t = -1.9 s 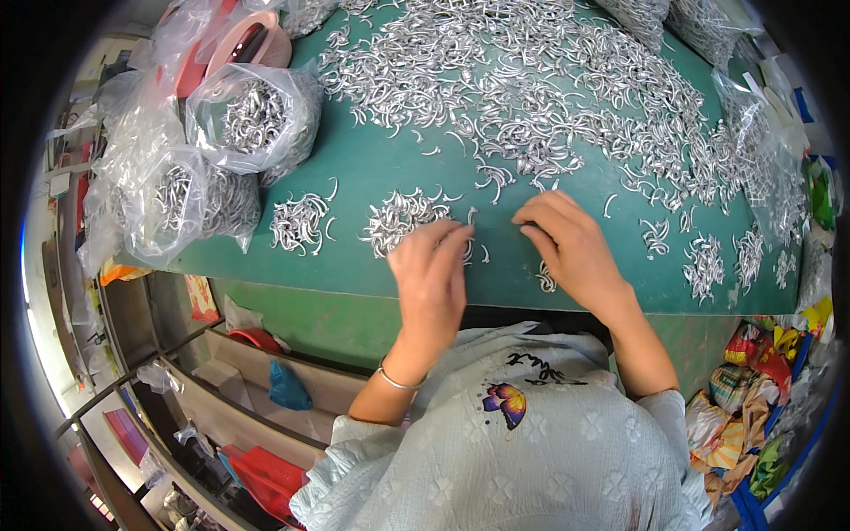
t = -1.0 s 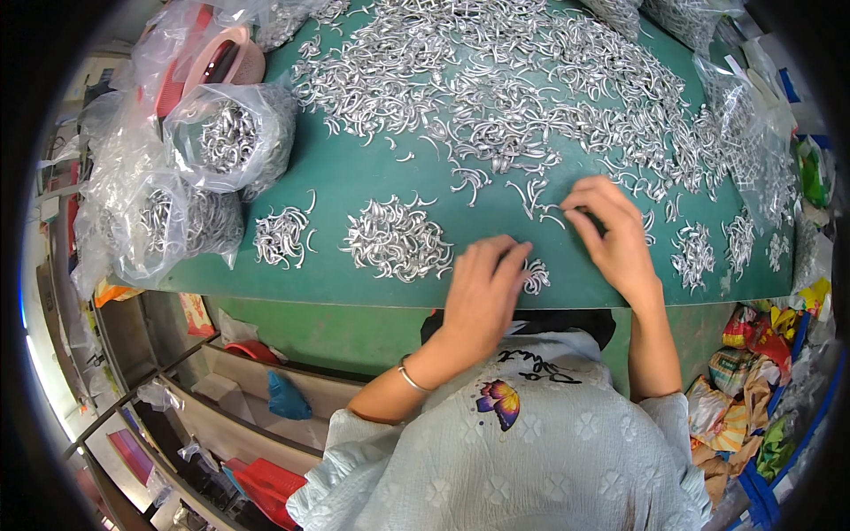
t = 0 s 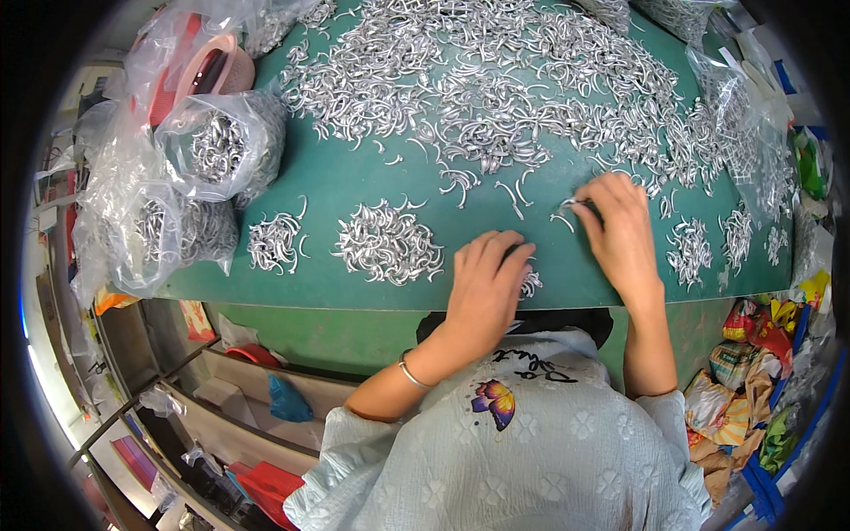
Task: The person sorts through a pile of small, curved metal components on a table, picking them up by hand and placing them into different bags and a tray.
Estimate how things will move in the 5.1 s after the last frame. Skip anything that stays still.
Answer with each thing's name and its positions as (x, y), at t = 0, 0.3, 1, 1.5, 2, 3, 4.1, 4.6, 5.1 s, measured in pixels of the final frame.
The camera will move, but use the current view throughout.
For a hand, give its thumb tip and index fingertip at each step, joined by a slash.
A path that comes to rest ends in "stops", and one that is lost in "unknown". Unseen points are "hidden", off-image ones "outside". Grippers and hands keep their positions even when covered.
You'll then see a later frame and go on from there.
small bunch of curved metal pieces: (458, 182) (458, 182) (458, 174) (457, 175) (389, 231) hidden hidden hidden hidden
left hand: (522, 272)/(530, 246) (503, 228)/(517, 194) (524, 194)/(521, 178) (486, 197)/(487, 191) (395, 225)/(398, 209) (498, 235)/(511, 212) (540, 233)/(548, 213) (522, 248)/(529, 238) (483, 246)/(488, 223)
right hand: (577, 205)/(584, 200) (599, 193)/(604, 188) (601, 184)/(603, 176) (596, 186)/(602, 176) (469, 238)/(461, 219) (583, 199)/(582, 188) (604, 216)/(605, 204) (586, 226)/(586, 214) (561, 242)/(557, 228)

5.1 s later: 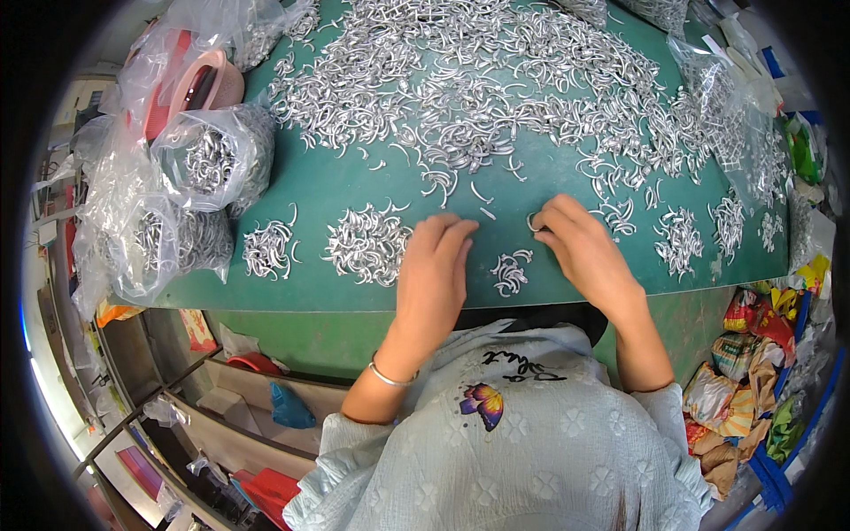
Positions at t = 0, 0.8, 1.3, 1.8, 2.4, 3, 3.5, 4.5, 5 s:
left hand: (467, 246)/(471, 223) (447, 261)/(438, 229) (466, 252)/(470, 234) (450, 246)/(451, 224) (485, 224)/(485, 209) (475, 232)/(467, 202) (472, 247)/(475, 224) (482, 237)/(478, 220) (466, 240)/(463, 229)
right hand: (545, 238)/(541, 224) (473, 235)/(452, 225) (517, 179)/(511, 168) (504, 190)/(510, 182) (528, 208)/(524, 195) (487, 175)/(487, 162) (487, 202)/(476, 190) (469, 168)/(468, 157) (515, 180)/(512, 169)

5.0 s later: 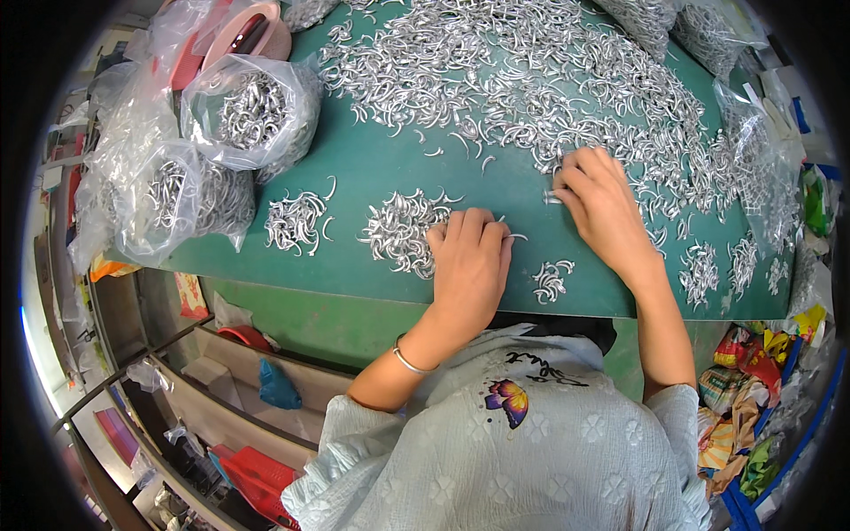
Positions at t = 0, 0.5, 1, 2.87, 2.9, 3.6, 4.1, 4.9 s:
curved silver metal piece: (552, 199) (599, 228) (676, 227) hidden hidden hidden hidden hidden
left hand: (507, 242)/(507, 231) (515, 240)/(518, 205) (525, 228)/(533, 195) (557, 246)/(568, 218) (555, 246)/(566, 217) (556, 237)/(567, 208) (572, 217)/(594, 196) (558, 228)/(576, 203)
right hand: (563, 192)/(562, 180) (610, 237)/(611, 229) (672, 234)/(682, 229) (696, 239)/(699, 233) (716, 240)/(720, 236) (672, 233)/(680, 233) (654, 227)/(666, 216) (644, 228)/(650, 218)

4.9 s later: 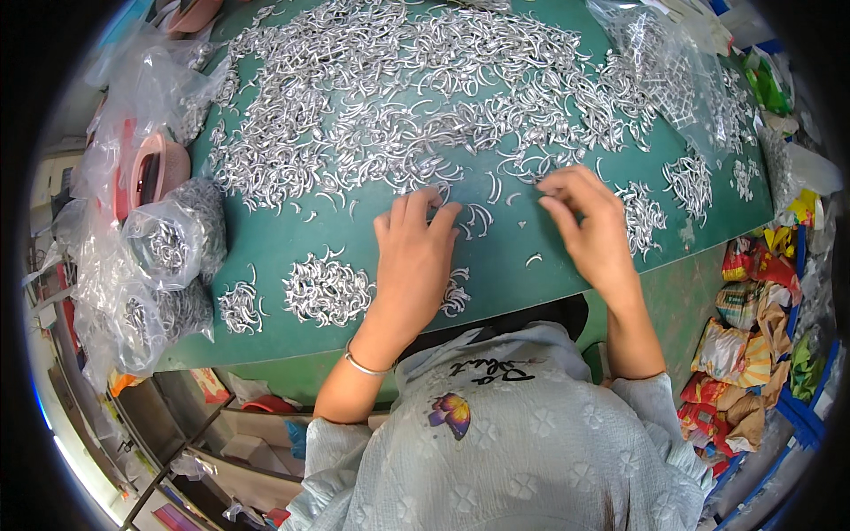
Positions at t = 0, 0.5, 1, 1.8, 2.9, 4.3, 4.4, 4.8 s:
left hand: (452, 235)/(459, 205) (449, 241)/(450, 219) (452, 240)/(452, 223) (476, 231)/(479, 214) (430, 235)/(435, 217) (542, 199)/(563, 174) (537, 199)/(560, 176) (505, 194)/(519, 173)
right hand: (545, 199)/(545, 186) (539, 203)/(537, 192) (515, 194)/(519, 181) (555, 175)/(561, 168) (678, 181)/(683, 183) (702, 169)/(705, 165) (700, 171)/(706, 166) (556, 223)/(560, 204)

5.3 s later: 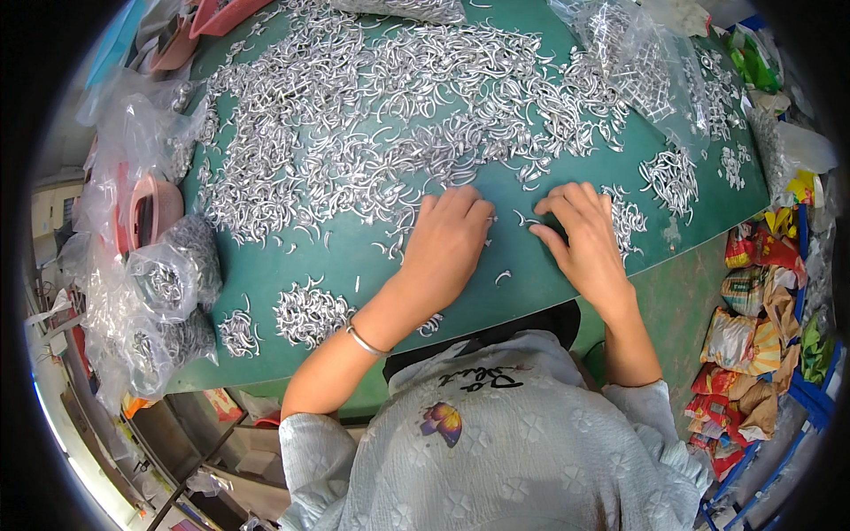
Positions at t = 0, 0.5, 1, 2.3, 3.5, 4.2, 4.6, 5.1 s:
left hand: (483, 228)/(491, 213) (488, 230)/(502, 208) (477, 223)/(487, 210) (474, 212)/(477, 201) (492, 245)/(508, 207) (488, 247)/(495, 212) (481, 250)/(487, 224) (489, 253)/(505, 215)
right hand: (535, 231)/(541, 213) (596, 202)/(599, 196) (524, 223)/(528, 213) (519, 200)/(528, 195) (544, 186)/(547, 178) (536, 213)/(536, 203) (497, 227)/(491, 210) (595, 204)/(600, 206)

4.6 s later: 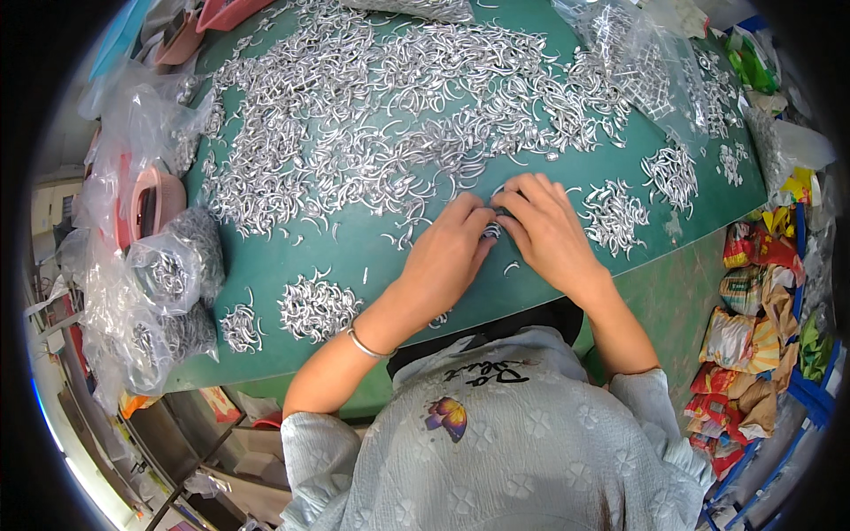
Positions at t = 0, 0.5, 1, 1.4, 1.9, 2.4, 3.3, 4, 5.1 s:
small cluster of curved metal pieces: (491, 232) (502, 237) (491, 243) (482, 248) (466, 243) (447, 249) (450, 262) stops
left hand: (489, 242)/(495, 216) (497, 245)/(513, 208) (483, 261)/(495, 242) (477, 257)/(483, 237) (464, 254)/(464, 236) (448, 257)/(444, 240) (433, 291)/(429, 261) (438, 314)/(419, 285) (440, 315)/(435, 300)
right hand: (505, 220)/(499, 203) (599, 198)/(605, 199) (486, 202)/(478, 187) (610, 208)/(617, 202) (515, 233)/(519, 227) (474, 224)/(473, 214) (472, 257)/(469, 248) (506, 264)/(489, 238) (467, 268)/(461, 258)

